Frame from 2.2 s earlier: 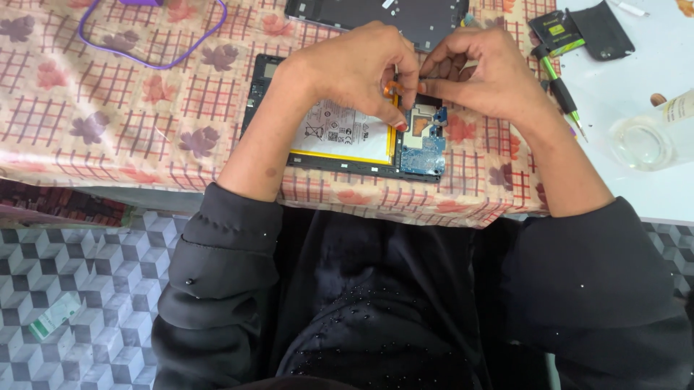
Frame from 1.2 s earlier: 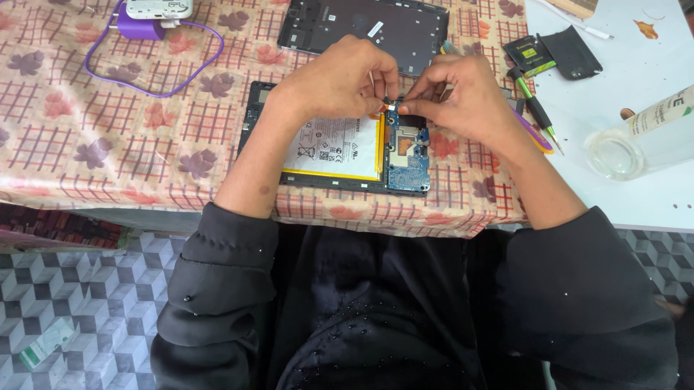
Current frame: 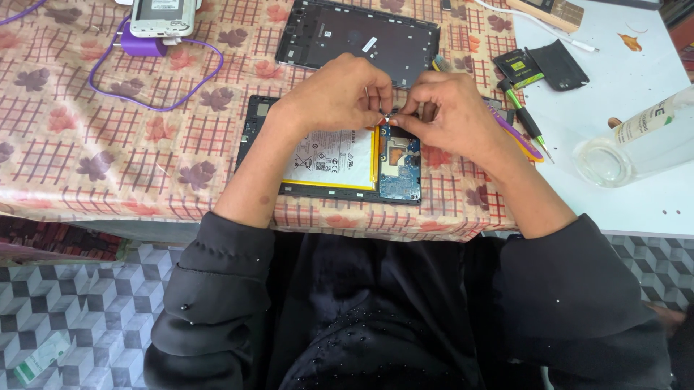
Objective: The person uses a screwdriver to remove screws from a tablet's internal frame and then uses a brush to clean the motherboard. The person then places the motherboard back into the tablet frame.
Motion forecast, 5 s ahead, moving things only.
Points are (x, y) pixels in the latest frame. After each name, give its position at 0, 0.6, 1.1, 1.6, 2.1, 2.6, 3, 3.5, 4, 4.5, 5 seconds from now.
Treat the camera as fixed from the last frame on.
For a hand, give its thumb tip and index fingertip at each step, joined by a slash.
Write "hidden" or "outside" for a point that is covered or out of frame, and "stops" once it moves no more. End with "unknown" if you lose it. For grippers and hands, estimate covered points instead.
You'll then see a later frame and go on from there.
right hand: (398, 122)/(409, 116) (420, 111)/(414, 98) (408, 126)/(400, 115) (406, 127)/(388, 120) (409, 125)/(392, 120) (410, 127)/(392, 122) (410, 124)/(390, 122) (417, 120)/(388, 122) (414, 135)/(386, 141) (417, 139)/(392, 146) (415, 141)/(396, 147)

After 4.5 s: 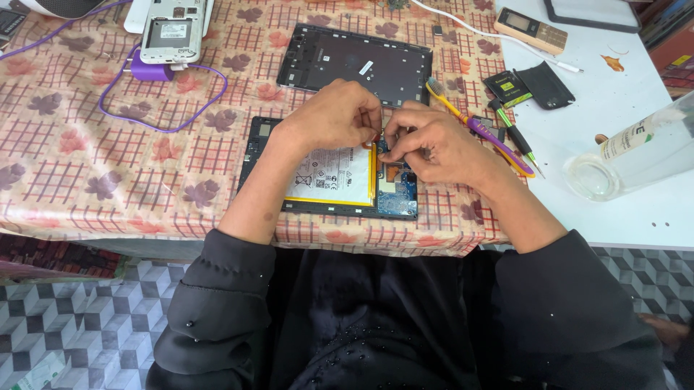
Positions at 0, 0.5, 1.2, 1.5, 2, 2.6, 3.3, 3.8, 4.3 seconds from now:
left hand: (370, 134)/(373, 131) (369, 134)/(374, 129) (368, 133)/(373, 129) (371, 135)/(373, 131) (371, 135)/(374, 130) (369, 136)/(374, 129) (369, 135)/(373, 130) (382, 165)/(392, 128) (386, 156)/(392, 124)
right hand: (413, 155)/(390, 162) (412, 157)/(393, 163) (414, 164)/(393, 171) (416, 151)/(393, 159) (415, 159)/(388, 168) (409, 165)/(399, 171) (414, 172)/(396, 173) (523, 85)/(491, 76) (547, 91)/(538, 77)

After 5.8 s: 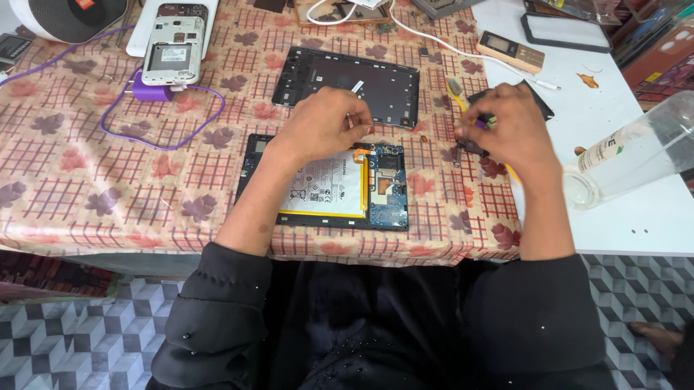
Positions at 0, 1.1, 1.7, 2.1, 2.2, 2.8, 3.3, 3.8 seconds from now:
small metal shield plate: (471, 145) (410, 151) (393, 160) (391, 159) (390, 161) (388, 155) (384, 161) (382, 164)
left hand: (364, 131)/(366, 127) (362, 151)/(364, 148) (364, 151)/(365, 147) (365, 152)/(365, 147) (365, 151)/(365, 148) (365, 151)/(365, 148) (359, 151)/(363, 144) (361, 152)/(359, 144)
right hand: (463, 136)/(470, 122) (435, 144)/(427, 135) (413, 157)/(403, 145) (411, 160)/(404, 142) (413, 162)/(402, 142) (395, 154)/(387, 133) (391, 160)/(381, 149) (388, 173)/(382, 155)

